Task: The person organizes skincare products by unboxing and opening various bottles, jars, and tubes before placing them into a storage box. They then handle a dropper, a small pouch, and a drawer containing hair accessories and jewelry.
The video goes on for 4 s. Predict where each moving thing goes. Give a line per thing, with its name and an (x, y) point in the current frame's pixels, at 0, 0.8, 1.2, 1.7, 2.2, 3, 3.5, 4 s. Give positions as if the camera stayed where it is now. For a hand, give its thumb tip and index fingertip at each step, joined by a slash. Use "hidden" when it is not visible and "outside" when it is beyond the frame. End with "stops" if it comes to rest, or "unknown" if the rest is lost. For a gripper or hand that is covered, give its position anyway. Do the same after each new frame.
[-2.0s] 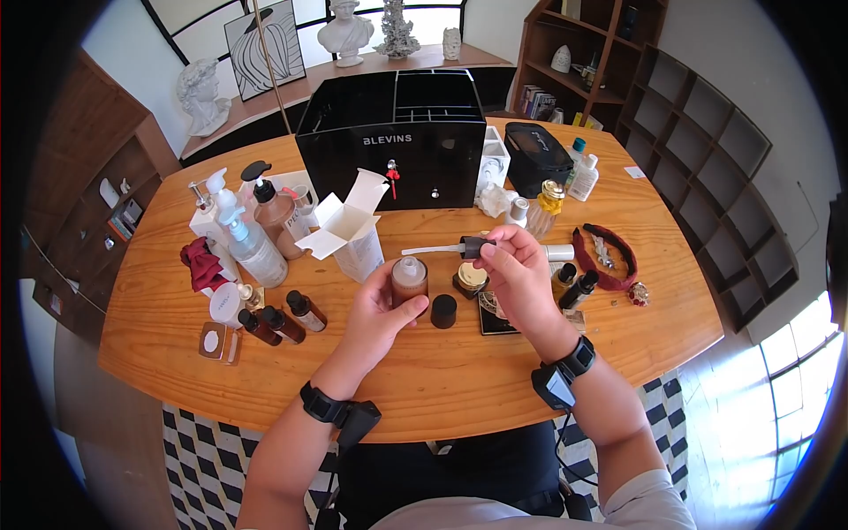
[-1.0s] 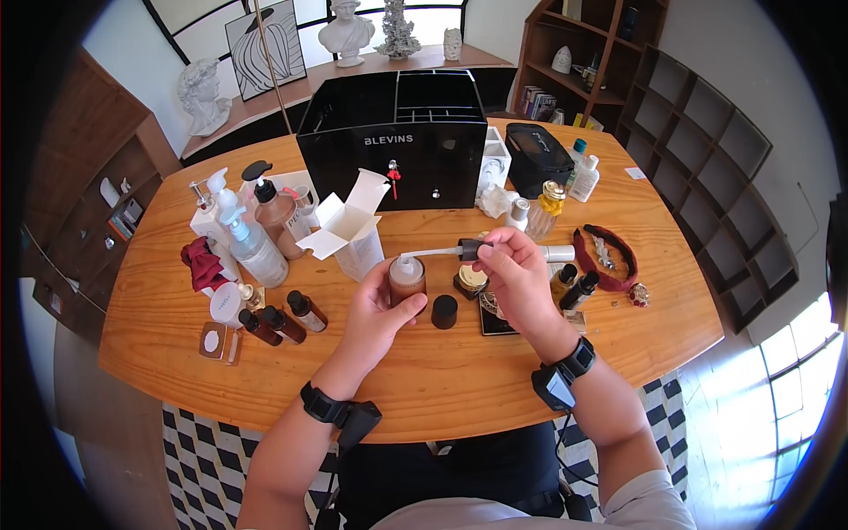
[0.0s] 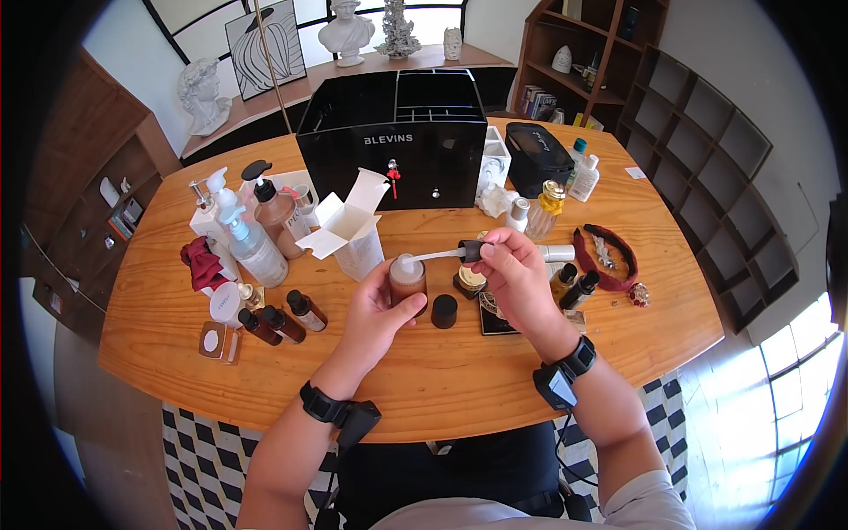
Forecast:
black pump top with tube: (469, 250) (467, 252) (470, 245) (471, 244) (467, 252) (481, 246) (472, 249) (455, 264)
right hand: (486, 249)/(486, 240) (483, 249)/(483, 242) (487, 244)/(488, 237) (488, 243)/(488, 236) (483, 249)/(483, 240) (495, 242)/(501, 234) (482, 250)/(490, 242) (461, 271)/(470, 259)

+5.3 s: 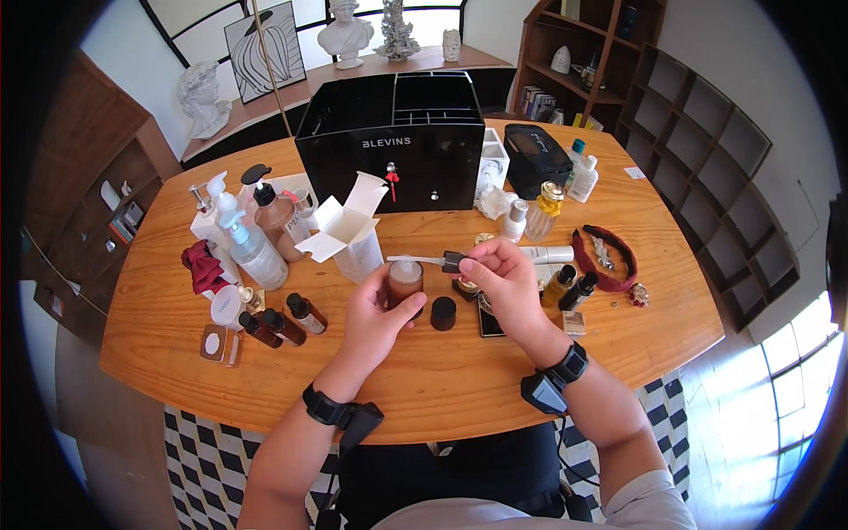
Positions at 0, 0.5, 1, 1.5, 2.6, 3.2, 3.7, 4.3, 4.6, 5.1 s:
brown frosted bottle: (404, 284) (400, 281) (398, 281) (397, 281) (405, 288) (419, 302) (419, 330) (416, 338) (416, 336) (429, 324)
black pump top with tube: (452, 262) (462, 250) (457, 257) (460, 254) (457, 270) (445, 278) (446, 288) (447, 294) (443, 294) (448, 281)
left hand: (422, 294)/(410, 269) (419, 291)/(403, 263) (419, 294)/(401, 262) (418, 292)/(399, 262) (420, 299)/(406, 267) (438, 316)/(431, 288) (402, 301)/(453, 329) (399, 305)/(447, 342) (400, 309)/(447, 338) (424, 306)/(452, 315)
right hand: (465, 263)/(470, 257) (476, 252)/(482, 247) (469, 259)/(477, 252) (473, 258)/(479, 251) (460, 276)/(469, 257) (453, 286)/(448, 248) (455, 288)/(445, 254) (457, 299)/(437, 264) (455, 300)/(439, 263) (448, 291)/(444, 254)

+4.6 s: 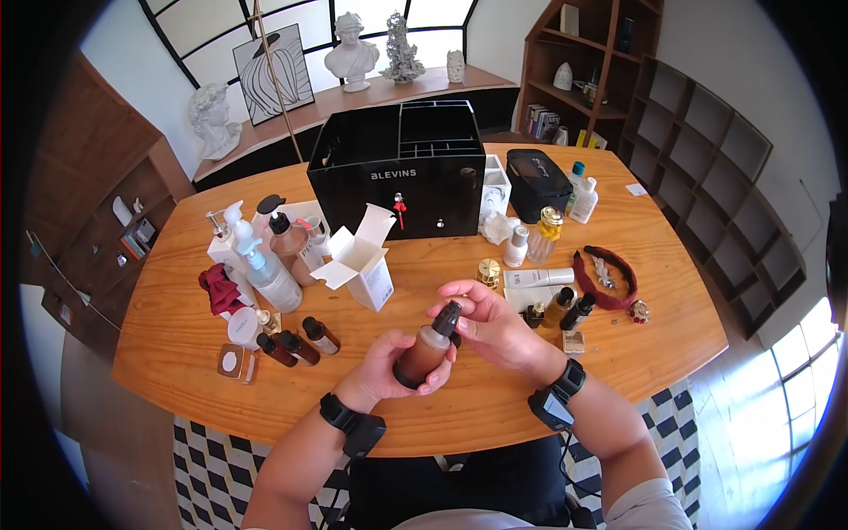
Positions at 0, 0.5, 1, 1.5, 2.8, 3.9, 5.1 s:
brown frosted bottle: (423, 356) (435, 345) (416, 351) (417, 357) (423, 358) (438, 317) (379, 265)
black pump top with tube: (447, 318) (452, 306) (449, 321) (454, 326) (455, 326) (476, 294) hidden
tall white and brown carton: (364, 269) (364, 269) (364, 269) (364, 269) (364, 269) (364, 269) (391, 282)
left hand: (407, 332)/(451, 358) (429, 329)/(457, 337) (412, 322)/(447, 351) (419, 328)/(445, 359) (422, 330)/(445, 354) (381, 296)/(372, 311) (409, 300)/(384, 281)
right hand: (458, 323)/(442, 290) (452, 315)/(448, 281) (455, 329)/(439, 312) (455, 334)/(444, 312) (451, 340)/(446, 325) (466, 295)/(460, 290) (390, 266)/(391, 255)

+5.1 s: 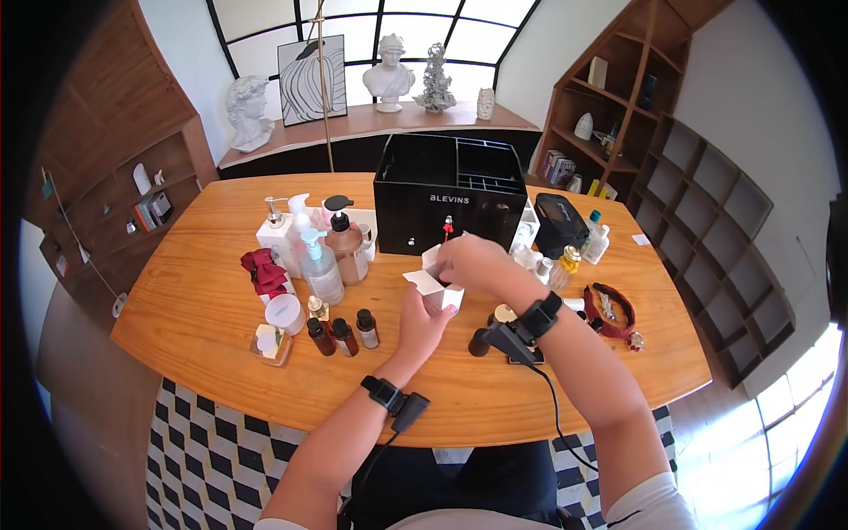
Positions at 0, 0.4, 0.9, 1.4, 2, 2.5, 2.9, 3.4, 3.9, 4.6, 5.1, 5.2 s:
black bottle cap: (478, 343) (477, 345) (448, 267) (441, 273) (459, 284) (479, 288) (483, 291) hidden hidden hidden hidden hidden
tall white and brown carton: (439, 290) (444, 285) (439, 288) (436, 284) (457, 297) (476, 302) (478, 303) (478, 300) (481, 302) (469, 297) stops
left hand: (452, 307)/(432, 288) (452, 308)/(433, 286) (451, 308)/(432, 287) (450, 307)/(436, 285) (461, 321)/(448, 296) (470, 317)/(456, 288) (470, 318)/(461, 289) (468, 313)/(464, 291) (470, 311)/(473, 296) (469, 315)/(454, 292) stops
right hand: (449, 273)/(448, 265) (483, 349)/(481, 332) (453, 275)/(447, 256) (452, 288)/(456, 283) (476, 297)/(508, 234) (482, 303)/(529, 258) (486, 308)/(499, 291) (488, 307)/(488, 291) (487, 308)/(500, 276) (478, 323)/(470, 296) stops

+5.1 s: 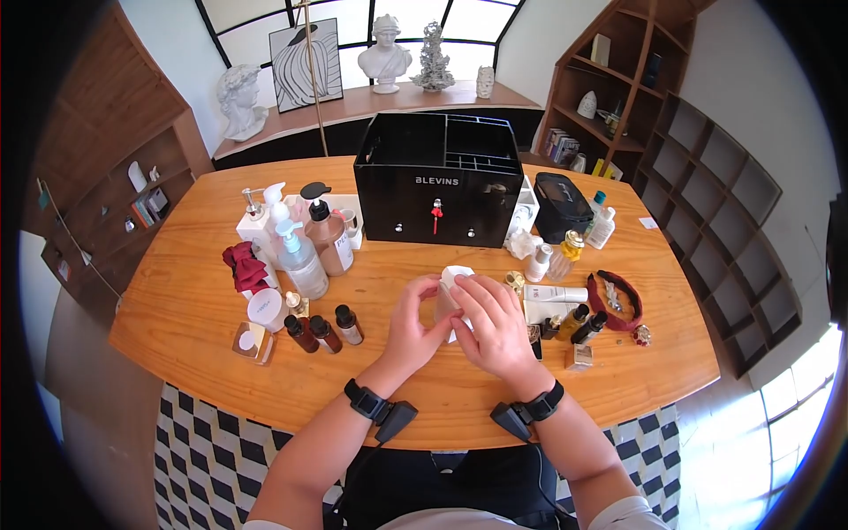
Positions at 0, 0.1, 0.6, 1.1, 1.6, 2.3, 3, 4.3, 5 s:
tall white and brown carton: (452, 294) (452, 295) (453, 294) (456, 300) (450, 298) (427, 281) (412, 111) (379, 115) (392, 121)
left hand: (455, 313)/(439, 283) (455, 313)/(441, 285) (454, 313)/(437, 284) (455, 314)/(447, 290) (457, 318)/(449, 290) (443, 277)/(448, 231) (412, 112)/(416, 71) (404, 129)/(402, 129) (410, 123)/(414, 107)
right hand: (459, 319)/(454, 292) (458, 319)/(454, 292) (455, 324)/(449, 296) (464, 315)/(465, 302) (473, 314)/(473, 298) (495, 302)/(457, 286) (458, 318)/(485, 269) (457, 325)/(464, 292) (451, 328)/(461, 329)

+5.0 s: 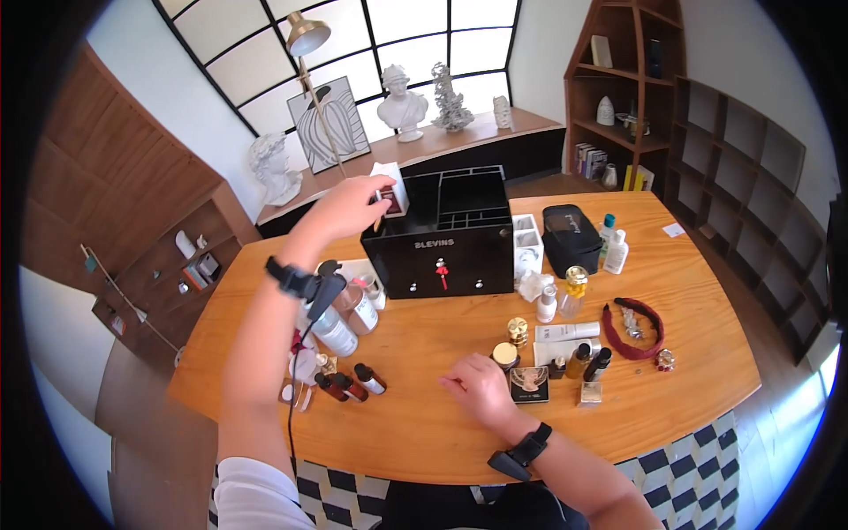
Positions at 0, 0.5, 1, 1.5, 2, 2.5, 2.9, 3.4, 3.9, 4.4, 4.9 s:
dark red fabric bow: (277, 332) (277, 332) (277, 326) (267, 342) (267, 360) stops
white square box lid: (302, 337) (302, 337) (302, 337) (302, 337) (294, 338) (266, 328) (327, 361) (447, 373) (454, 363) (511, 320) (513, 322)
red box base with white jar: hidden hidden hidden (302, 348) (298, 349) (271, 339) (315, 356) (381, 376) (456, 393) (457, 379) (458, 379)
left hand: (386, 205)/(390, 186) (283, 361)/(277, 350) (287, 330)/(271, 319) (266, 349)/(264, 339) (290, 356)/(287, 328) (263, 343)/(255, 318) (316, 390)/(313, 339) (441, 401)/(442, 354) (455, 405)/(434, 335) (452, 408)/(445, 346) (450, 409)/(443, 347)
right hand: (447, 379)/(456, 380) (451, 380)/(446, 357) (451, 381)/(446, 358) (449, 382)/(444, 362) (450, 382)/(445, 363) (452, 381)/(447, 362) (456, 370)/(454, 353) (440, 386)/(447, 351) (449, 382)/(455, 341) (501, 339)/(520, 322) (505, 341)/(520, 327)

